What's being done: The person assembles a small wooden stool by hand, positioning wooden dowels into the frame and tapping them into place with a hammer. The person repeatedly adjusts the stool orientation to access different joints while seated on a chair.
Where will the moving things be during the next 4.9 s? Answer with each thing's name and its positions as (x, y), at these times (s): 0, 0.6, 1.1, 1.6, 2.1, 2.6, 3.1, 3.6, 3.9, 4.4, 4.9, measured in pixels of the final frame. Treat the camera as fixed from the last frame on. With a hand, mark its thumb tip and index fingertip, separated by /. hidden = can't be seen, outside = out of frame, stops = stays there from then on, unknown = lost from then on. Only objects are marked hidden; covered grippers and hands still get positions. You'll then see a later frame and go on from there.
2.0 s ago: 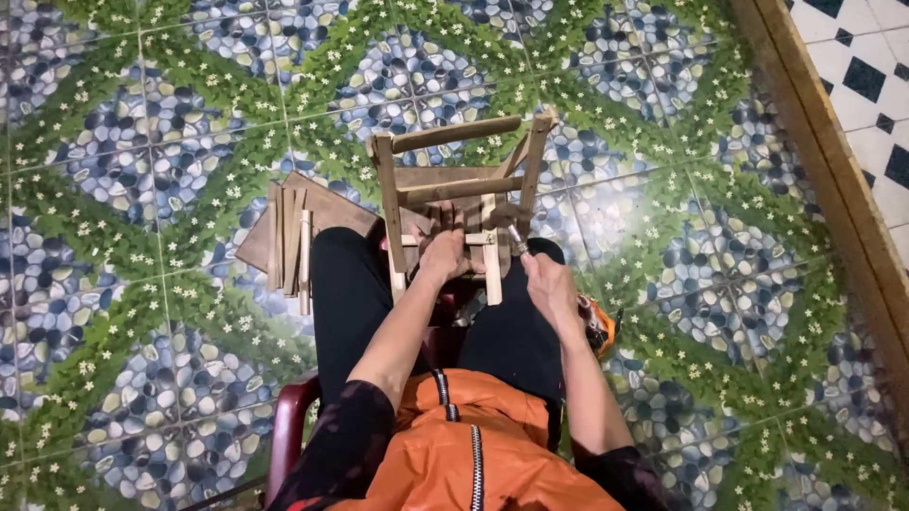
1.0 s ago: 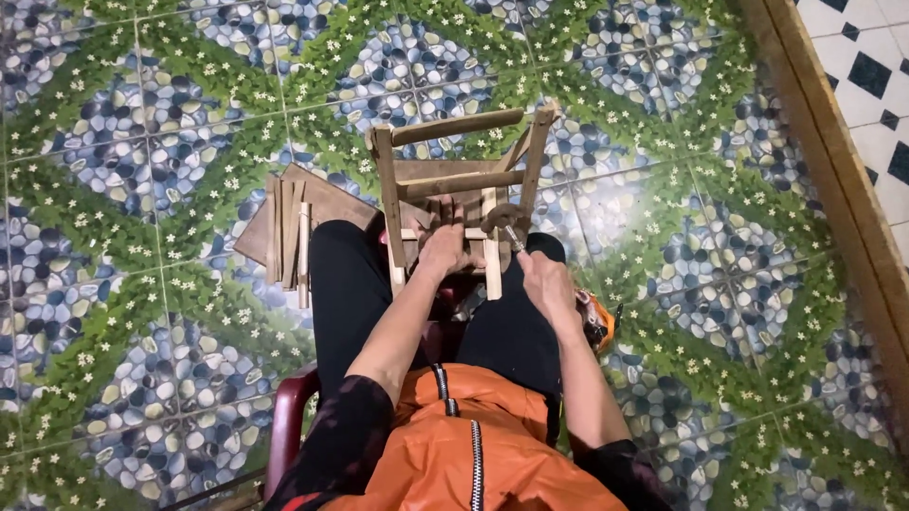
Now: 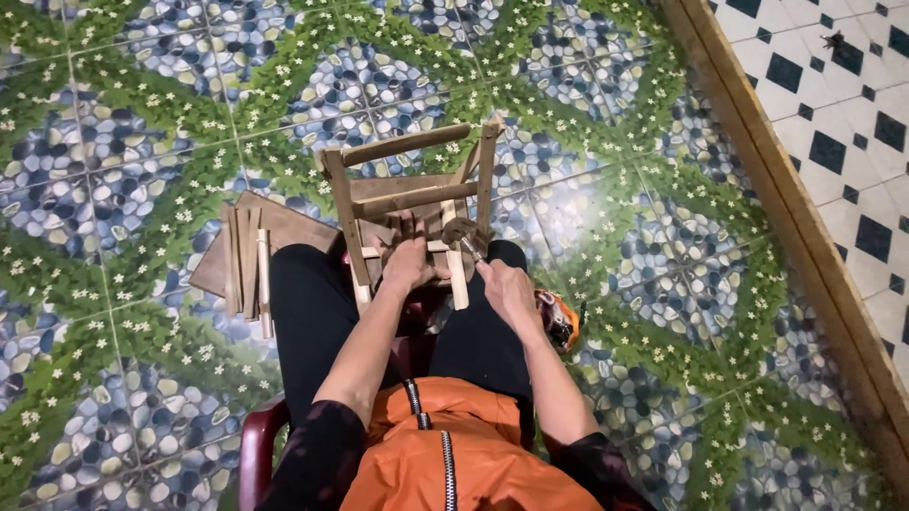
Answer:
claw hammer: (467, 246) (467, 248) (468, 247) (477, 224) (474, 228) (468, 237) (461, 254) (474, 241) (478, 234) (470, 244) (465, 244)
right hand: (480, 264)/(494, 287) (477, 268)/(492, 290) (481, 263)/(493, 285) (490, 246)/(499, 265) (488, 248)/(502, 268) (481, 252)/(495, 272) (476, 268)/(491, 285) (480, 261)/(498, 278) (493, 254)/(502, 274) (483, 264)/(499, 280) (479, 265)/(495, 283)

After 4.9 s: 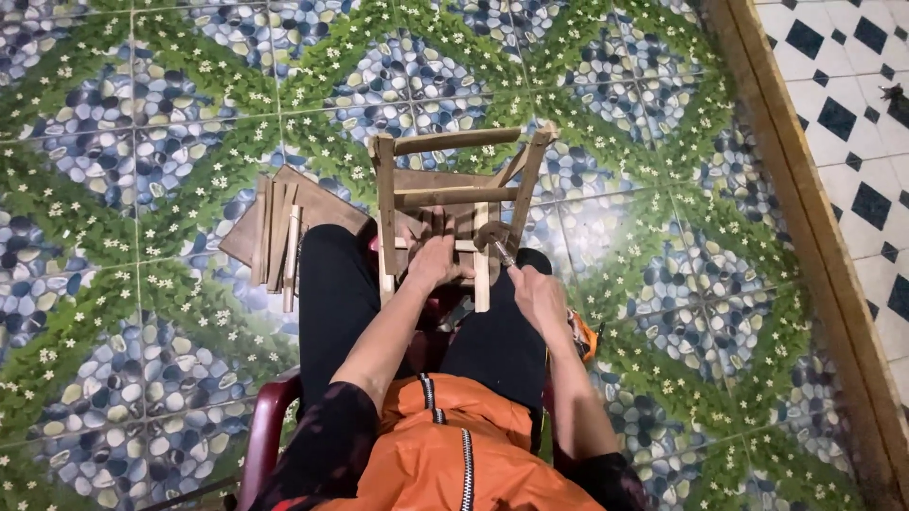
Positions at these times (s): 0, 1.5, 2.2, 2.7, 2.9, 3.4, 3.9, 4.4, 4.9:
claw hammer: (500, 247) (507, 237) (519, 233) (506, 239) (510, 235) (508, 238) (501, 244) stops
left hand: (474, 276)/(448, 221) (477, 271)/(457, 227) (475, 275)/(456, 231) (479, 268)/(460, 220) (476, 268)/(458, 225) (478, 271)/(459, 225) (474, 271)/(456, 229) (485, 267)/(461, 203) (483, 269)/(461, 211)
right hand: (512, 269)/(524, 290) (518, 260)/(517, 274) (530, 255)/(526, 270) (515, 260)/(522, 279) (518, 257)/(524, 275) (518, 260)/(524, 280) (510, 265)/(519, 284) stops

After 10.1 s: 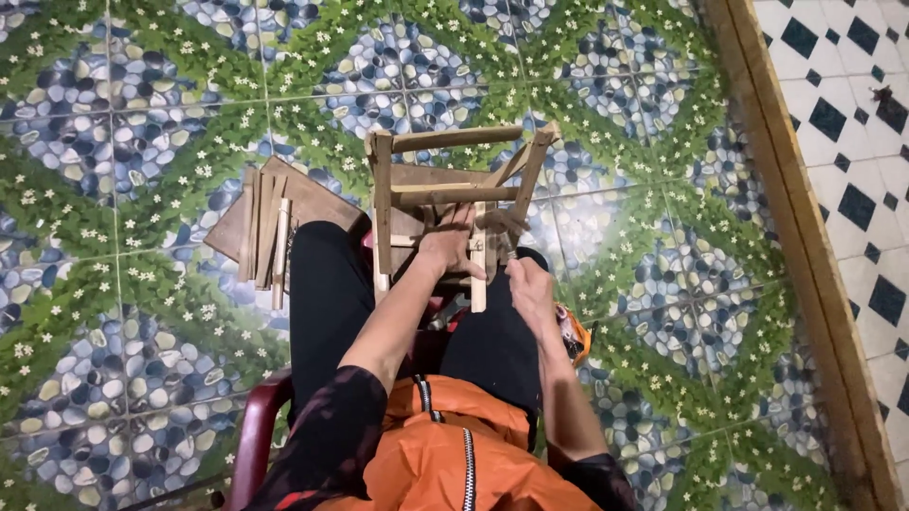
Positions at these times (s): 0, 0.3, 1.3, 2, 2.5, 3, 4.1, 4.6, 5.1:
left hand: (487, 275)/(470, 214) (487, 276)/(466, 212) (477, 276)/(460, 225) (483, 268)/(459, 225) (485, 278)/(462, 228) (485, 277)/(462, 228) (485, 276)/(461, 229) (469, 274)/(466, 240) (464, 280)/(461, 243)

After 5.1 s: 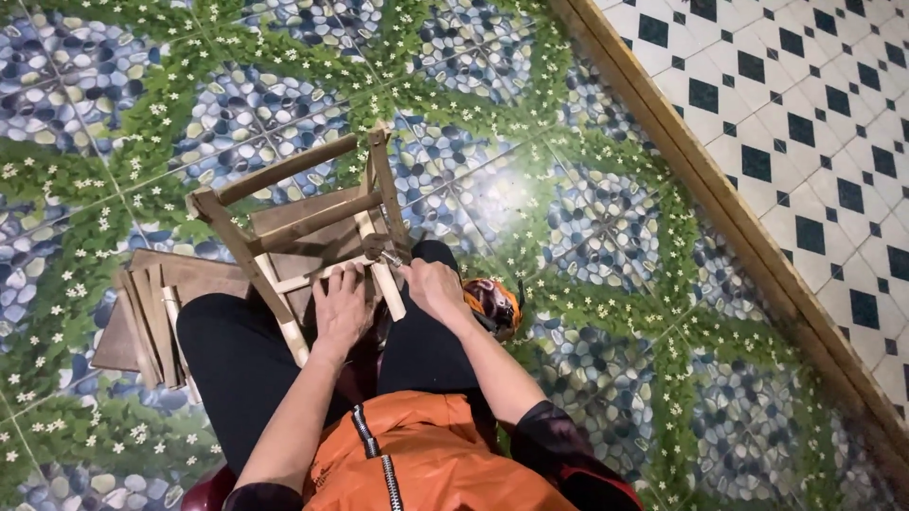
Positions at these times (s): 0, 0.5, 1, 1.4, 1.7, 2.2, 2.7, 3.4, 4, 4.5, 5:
claw hammer: (391, 258) (392, 253) (394, 249) (399, 234) (393, 246) stops
left hand: (376, 300)/(359, 267) (393, 314)/(356, 269) (391, 326)/(354, 265) (370, 314)/(354, 267) (362, 305)/(358, 266) (360, 297)/(358, 265) (359, 299)/(358, 266) (357, 301)/(356, 266) (368, 317)/(356, 261) stops
right hand: (401, 267)/(418, 285) (401, 263)/(420, 275) (401, 268)/(421, 275) (409, 251)/(427, 261) (403, 262)/(421, 268) (400, 265)/(419, 270) stops

